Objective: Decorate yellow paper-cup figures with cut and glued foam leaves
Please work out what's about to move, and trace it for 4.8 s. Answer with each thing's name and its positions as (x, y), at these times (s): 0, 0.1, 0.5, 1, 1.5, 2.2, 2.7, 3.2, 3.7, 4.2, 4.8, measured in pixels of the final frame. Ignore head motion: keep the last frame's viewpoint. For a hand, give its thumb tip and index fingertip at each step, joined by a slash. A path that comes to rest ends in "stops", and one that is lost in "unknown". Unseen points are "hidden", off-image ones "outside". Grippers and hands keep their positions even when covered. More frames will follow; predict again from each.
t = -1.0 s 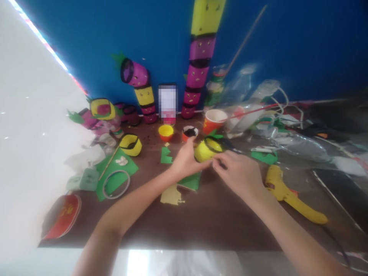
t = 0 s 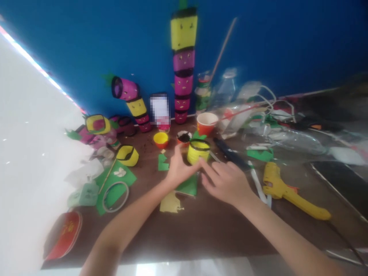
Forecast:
yellow hot glue gun: (286, 192) (286, 192) (286, 192) (286, 192) (286, 192) (286, 192) (279, 189) (295, 200) (222, 188) stops
left hand: (202, 161)/(186, 144) (202, 161)/(187, 144) (202, 161)/(186, 145) (202, 164)/(189, 144) (199, 168)/(191, 142) (183, 173)/(183, 172) (180, 187)/(182, 174) (181, 199)/(181, 183) (180, 196)/(180, 184) (179, 195)/(180, 185) (182, 201)/(183, 183)
right hand: (205, 172)/(200, 160) (205, 172)/(200, 160) (204, 173)/(200, 159) (206, 182)/(200, 168) (213, 200)/(205, 189) (223, 207)/(213, 203) (283, 197)/(283, 177) (267, 205)/(266, 203) (207, 192)/(215, 204) stops

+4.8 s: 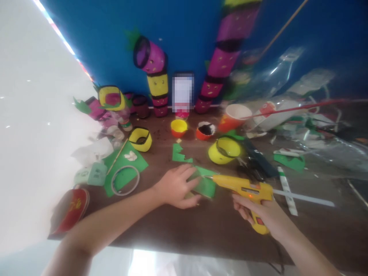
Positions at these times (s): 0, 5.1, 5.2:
yellow hot glue gun: (250, 192) (332, 207) (332, 207)
left hand: (199, 197)/(200, 179) (242, 193)/(231, 192) (253, 204)/(239, 201)
right hand: (230, 192)/(238, 208) (321, 220)/(321, 215) (297, 223)/(300, 224)

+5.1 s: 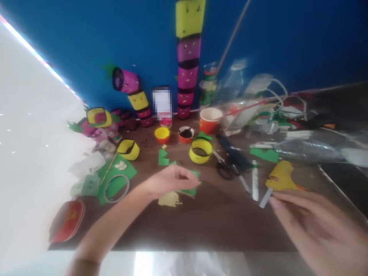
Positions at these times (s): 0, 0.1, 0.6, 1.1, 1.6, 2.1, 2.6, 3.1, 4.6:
left hand: (202, 185)/(198, 186) (204, 192)/(201, 192) (208, 212)/(210, 210) (204, 222)/(207, 222) (202, 223)/(206, 224) (202, 224)/(206, 224) (202, 218)/(207, 218) (195, 168)/(187, 140) (204, 168)/(186, 139)
right hand: (271, 200)/(270, 196) (243, 204)/(243, 204) (216, 212)/(217, 214) (213, 220)/(213, 224) (210, 221)/(210, 223) (209, 220)/(211, 224) (210, 220)/(210, 223) (215, 176)/(216, 177) (214, 159)/(215, 160)

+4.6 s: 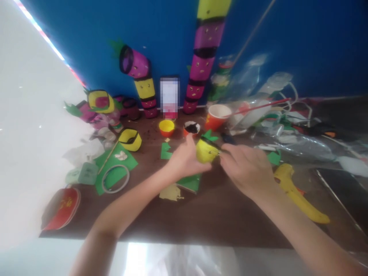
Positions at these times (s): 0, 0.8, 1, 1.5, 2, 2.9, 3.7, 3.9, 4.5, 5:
yellow cup figure with black rim and green leaves: (207, 150) (208, 146) (212, 146) (217, 148) (220, 149) (221, 152) (220, 155) (221, 157) stops
left hand: (210, 165)/(194, 134) (214, 158)/(193, 133) (216, 157)/(197, 134) (220, 163)/(202, 135) (220, 165)/(204, 135) (222, 168)/(208, 136) (222, 171)/(210, 136) (221, 173)/(209, 138) (221, 174)/(212, 139) (222, 174)/(212, 141)
right hand: (223, 155)/(223, 157) (231, 156)/(232, 157) (231, 159)/(231, 154) (221, 166)/(229, 152) (221, 168)/(226, 153) (226, 178)/(229, 158) (231, 183)/(231, 160) (234, 185)/(233, 163) (235, 185)/(235, 163) (240, 186)/(243, 163)

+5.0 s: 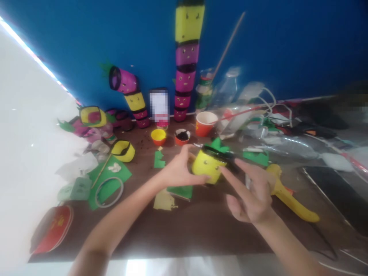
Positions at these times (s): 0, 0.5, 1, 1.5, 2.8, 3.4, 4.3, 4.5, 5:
yellow cup figure with black rim and green leaves: (209, 165) (209, 165) (208, 164) (193, 149) (186, 151) stops
pale yellow foam sheet: (164, 201) (164, 201) (164, 201) (164, 201) (164, 201) (159, 198) (162, 204) (175, 194) (181, 184)
left hand: (209, 180)/(199, 148) (211, 180)/(199, 149) (209, 179)/(199, 148) (198, 162)/(182, 139) (157, 166)/(162, 156) (151, 162)/(151, 163) (156, 176)/(160, 168) (168, 200)/(175, 187) (175, 199)/(179, 187)
right hand: (226, 190)/(223, 169) (223, 191)/(219, 170) (221, 188)/(217, 168) (234, 187)/(236, 165) (232, 179)/(230, 168) (167, 206)/(164, 200) (178, 212)/(170, 214) (191, 210)/(179, 207) (232, 180)/(230, 171)

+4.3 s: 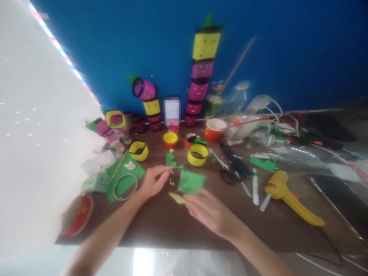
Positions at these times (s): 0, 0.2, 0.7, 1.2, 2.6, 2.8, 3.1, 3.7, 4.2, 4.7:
pale yellow foam sheet: (178, 199) (189, 191) (194, 183) (194, 182) (193, 179) (192, 177) (191, 176) (190, 177) (192, 178) (189, 177)
clear pen with black grip: (246, 189) (246, 189) (248, 189) (250, 190) (237, 194) (235, 195) (219, 188) (218, 180) (221, 179) (217, 180)
left hand: (171, 175)/(174, 168) (181, 197)/(188, 186) (187, 197)/(190, 186) (188, 197)/(196, 192) (192, 202)/(193, 190) (195, 207)/(195, 190) (196, 214)/(196, 191) (197, 213)/(193, 197) stops
right hand: (192, 207)/(184, 209) (204, 206)/(193, 203) (240, 183)/(239, 175) (236, 188)/(238, 168) unknown

